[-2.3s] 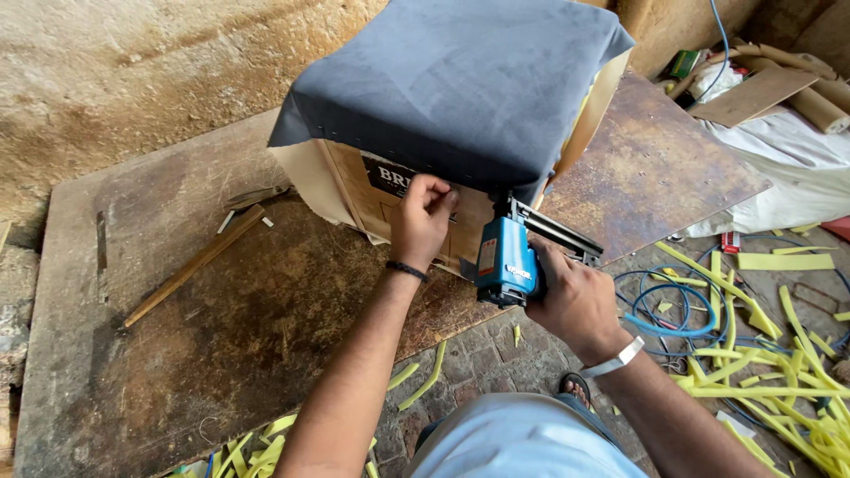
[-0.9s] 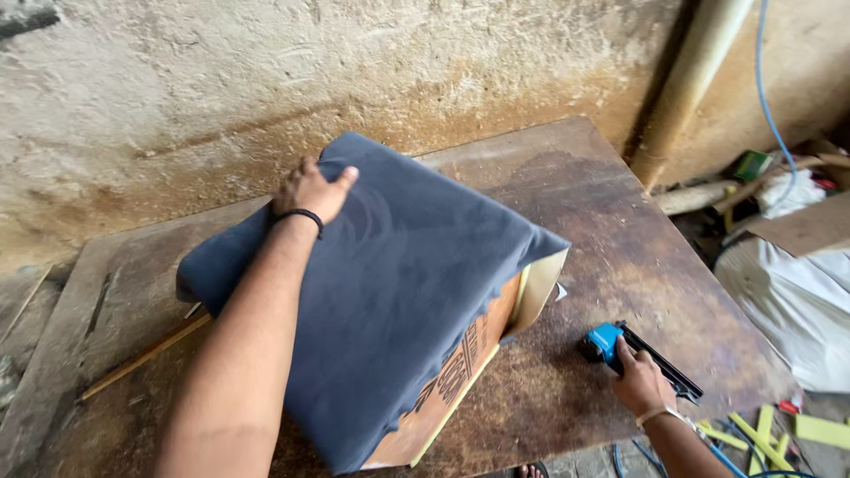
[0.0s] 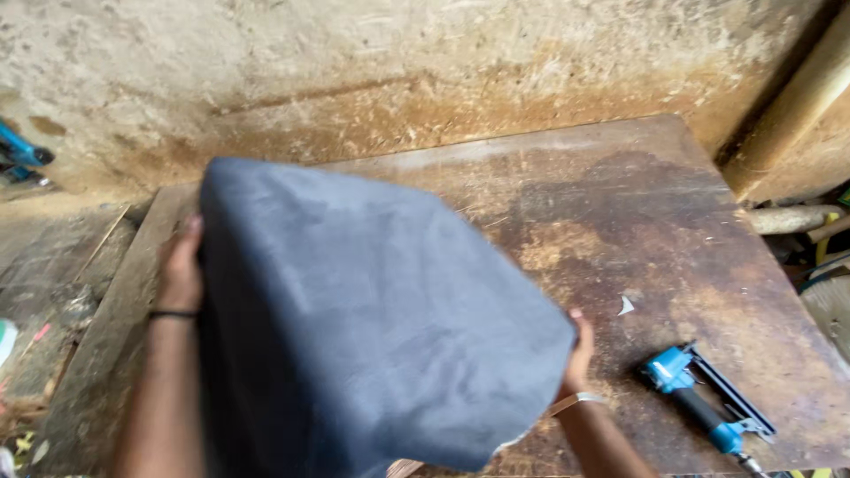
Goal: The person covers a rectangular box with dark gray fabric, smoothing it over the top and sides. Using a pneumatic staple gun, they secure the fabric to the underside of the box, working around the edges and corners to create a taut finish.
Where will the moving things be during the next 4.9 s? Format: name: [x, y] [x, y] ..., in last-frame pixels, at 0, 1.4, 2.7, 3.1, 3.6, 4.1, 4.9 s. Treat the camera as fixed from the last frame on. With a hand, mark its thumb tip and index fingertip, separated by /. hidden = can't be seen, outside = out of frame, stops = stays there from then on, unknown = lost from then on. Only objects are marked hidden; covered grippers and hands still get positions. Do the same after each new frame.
plywood box: [379, 325] [444, 273] [442, 268] [425, 251] [480, 269] [468, 266] [454, 260]
dark gray fabric: [379, 312] [443, 261] [447, 257] [429, 234] [449, 218] [450, 227] [448, 232]
left hand: [193, 223]/[219, 223] [428, 251]/[401, 216] [295, 227]/[321, 241] [289, 134]/[315, 143] [419, 338]/[441, 310] [401, 406]/[377, 370] [385, 430]/[374, 395]
right hand: [575, 315]/[544, 321] [561, 401]/[577, 300] [557, 282]/[555, 303] [461, 379]/[477, 340] [597, 205]/[588, 165] [606, 220]/[596, 204] [602, 232]/[617, 229]

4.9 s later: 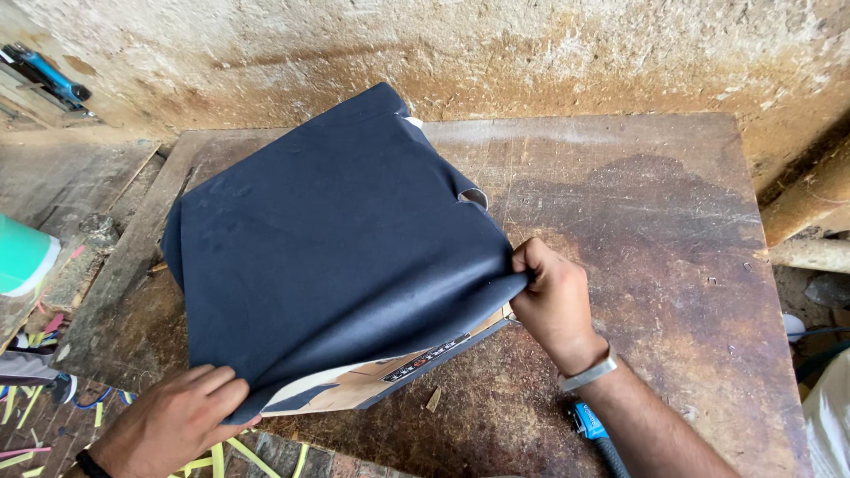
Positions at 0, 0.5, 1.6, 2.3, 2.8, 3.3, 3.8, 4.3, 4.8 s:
plywood box: [352, 272] [350, 273] [332, 292] [351, 297] [351, 297] [351, 297] [351, 297] [356, 282] [376, 285]
dark gray fabric: [339, 246] [338, 256] [330, 239] [340, 228] [322, 234] [322, 229] [324, 226] [323, 247] [344, 263]
blue pneumatic staple gun: [598, 436] [598, 436] [598, 436] [598, 436] [620, 430] [557, 343] [532, 332] [613, 401] [591, 466]
left hand: [245, 427]/[242, 393] [226, 414]/[227, 407] [478, 255]/[492, 190] [473, 272]/[514, 251] [479, 269]/[521, 244] [473, 282]/[520, 242] [455, 304]/[525, 238] [252, 387]/[255, 330] [428, 464]/[402, 387]
right hand: [516, 268]/[526, 270] [401, 350]/[378, 352] [523, 276]/[498, 253] [497, 275]/[490, 276] [600, 438]/[626, 400] [537, 343]/[545, 314] [517, 329]/[523, 310] [585, 405]/[601, 374] [425, 442]/[406, 395]

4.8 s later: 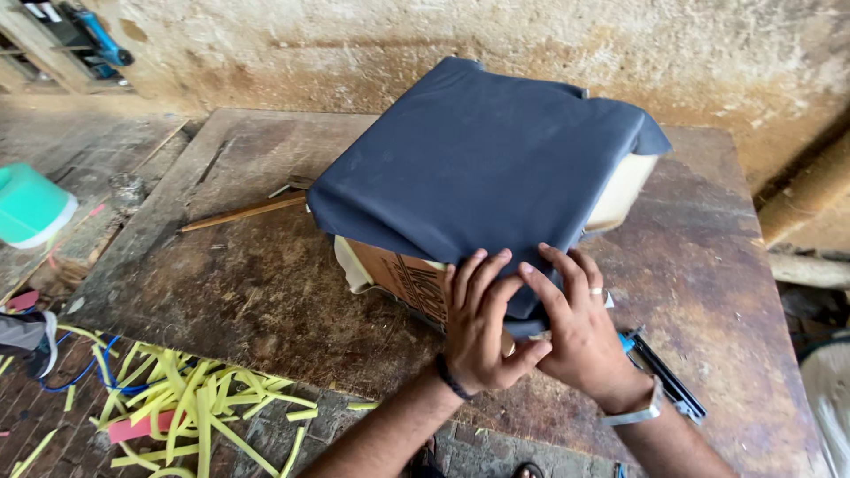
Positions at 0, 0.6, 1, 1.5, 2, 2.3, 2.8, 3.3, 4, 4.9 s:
dark gray fabric: [478, 166] [468, 184] [469, 171] [484, 162] [489, 166] [491, 180] [487, 185] [489, 180] [501, 173] [507, 173]
blue pneumatic staple gun: [651, 369] [651, 369] [651, 369] [651, 369] [651, 369] [651, 369] [651, 369] [651, 369] [650, 367] [640, 343]
left hand: [541, 333]/[517, 274] [373, 264]/[390, 252] [463, 264]/[471, 273] [483, 225]/[485, 238] [486, 289]/[472, 288] [486, 292]/[490, 282] [512, 308]/[510, 309] [544, 261]/[541, 207] [518, 322]/[552, 253] [512, 319]/[561, 245]
right hand: [521, 334]/[528, 273] [555, 307]/[547, 299] [541, 287]/[541, 281] [567, 321]/[572, 298] [564, 383]/[564, 337] [532, 334]/[545, 261] [523, 328]/[527, 316] [501, 346]/[513, 342] [608, 379]/[633, 354] [604, 361]/[612, 334]

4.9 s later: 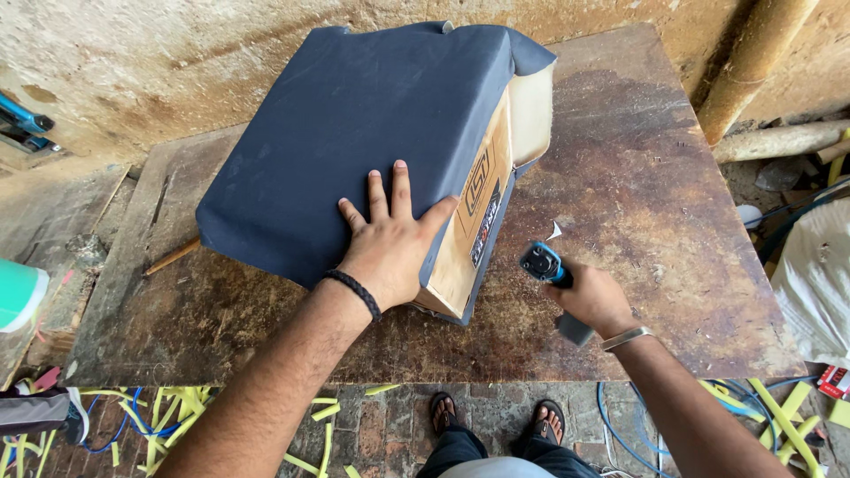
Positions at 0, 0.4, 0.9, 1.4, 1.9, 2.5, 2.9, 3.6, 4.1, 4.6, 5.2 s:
plywood box: [388, 173] [388, 173] [388, 173] [388, 173] [388, 173] [388, 173] [388, 173] [388, 173] [388, 173] [388, 173] [367, 199]
dark gray fabric: [369, 146] [355, 153] [359, 154] [349, 160] [347, 150] [354, 147] [356, 151] [359, 147] [357, 143] [346, 158] [358, 178]
blue pneumatic staple gun: [555, 272] [601, 282] [601, 282] [601, 282] [601, 282] [566, 234] [546, 134] [512, 236] [497, 264] [524, 232] [423, 120]
left hand: [421, 286]/[448, 200] [475, 171]/[422, 107] [473, 162]/[434, 99] [466, 154]/[475, 88] [469, 150]/[476, 79] [464, 149]/[478, 76] [467, 151]/[480, 75] [474, 129]/[480, 72] [478, 122]/[478, 68] [351, 138]/[356, 117] [250, 175]/[243, 146]
right hand: [552, 297]/[557, 268] [515, 265]/[523, 248] [490, 114]/[464, 127] [482, 197]/[482, 217] [619, 392]/[635, 397] [556, 248]/[558, 247] [531, 147]/[528, 149] [498, 252]/[503, 242] [493, 287]/[493, 275] [516, 238]/[519, 233] [348, 153]/[329, 106]

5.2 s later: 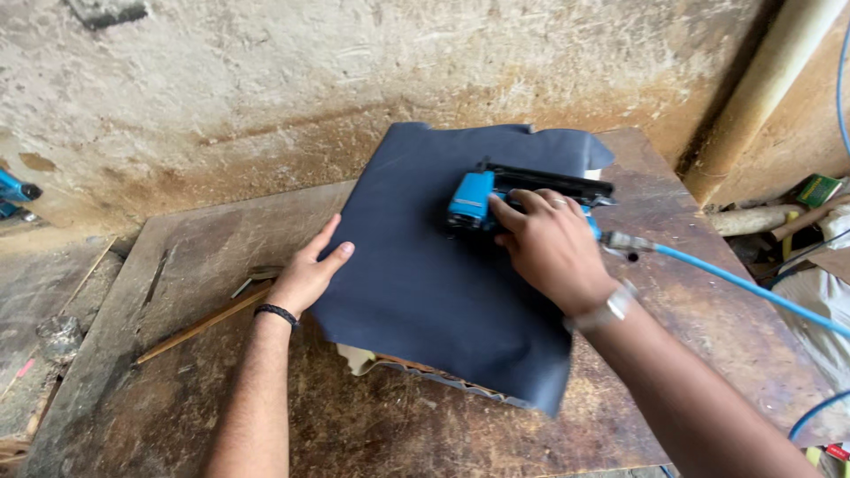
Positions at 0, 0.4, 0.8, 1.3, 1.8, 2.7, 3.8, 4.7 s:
plywood box: [452, 272] [475, 274] [542, 240] [566, 246] stops
dark gray fabric: [452, 252] [479, 248] [541, 206] [564, 217] [581, 212] [553, 223] [548, 199] [555, 183]
blue pneumatic staple gun: [518, 202] [606, 144] [606, 144] [606, 144] [606, 144] [600, 156] [536, 373] [662, 390]
left hand: [349, 248]/[335, 217] [363, 263]/[361, 231] [539, 326]/[478, 271] [480, 372]/[482, 372] [513, 257]/[511, 225] [497, 344]/[533, 266] [466, 328]/[506, 248] [646, 240]/[645, 181]
right hand: [494, 234]/[483, 191] [509, 337]/[514, 299] [656, 257]/[659, 211] [532, 326]/[511, 337] [513, 338]/[500, 321] [599, 210]/[608, 121] [514, 393]/[526, 372] [704, 245]/[677, 244]

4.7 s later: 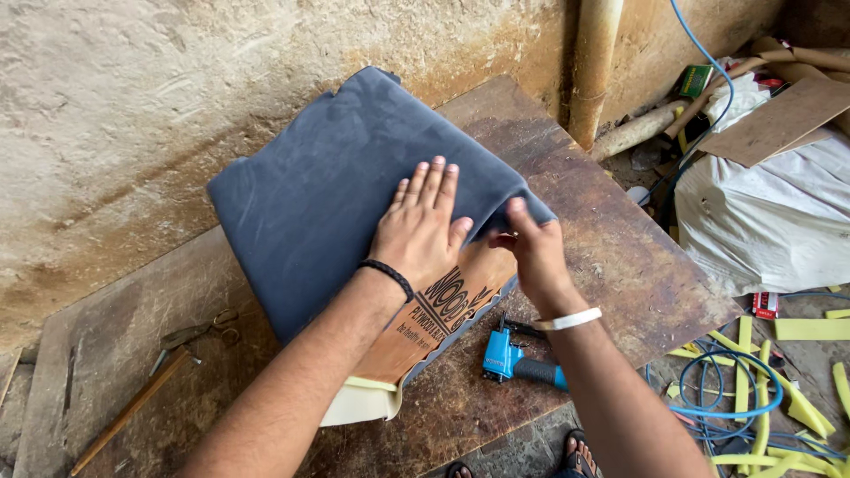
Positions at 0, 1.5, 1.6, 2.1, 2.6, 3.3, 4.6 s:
dark gray fabric: [365, 193] [344, 201] [347, 201] [336, 207] stops
blue pneumatic staple gun: [525, 356] [528, 356] [529, 354] [550, 318] [543, 269] [502, 296] [395, 386]
left hand: [465, 221]/[446, 164] [480, 223]/[511, 195] [482, 226]/[509, 196] [476, 237]/[510, 194] [466, 229]/[507, 191] [405, 264]/[419, 216] [423, 271]/[434, 214]
right hand: [523, 206]/[505, 210] [517, 398]/[526, 360] [527, 391]/[525, 353] [539, 332]/[534, 319] [528, 279]/[527, 261] [502, 308]/[503, 270] [407, 392]/[420, 379]

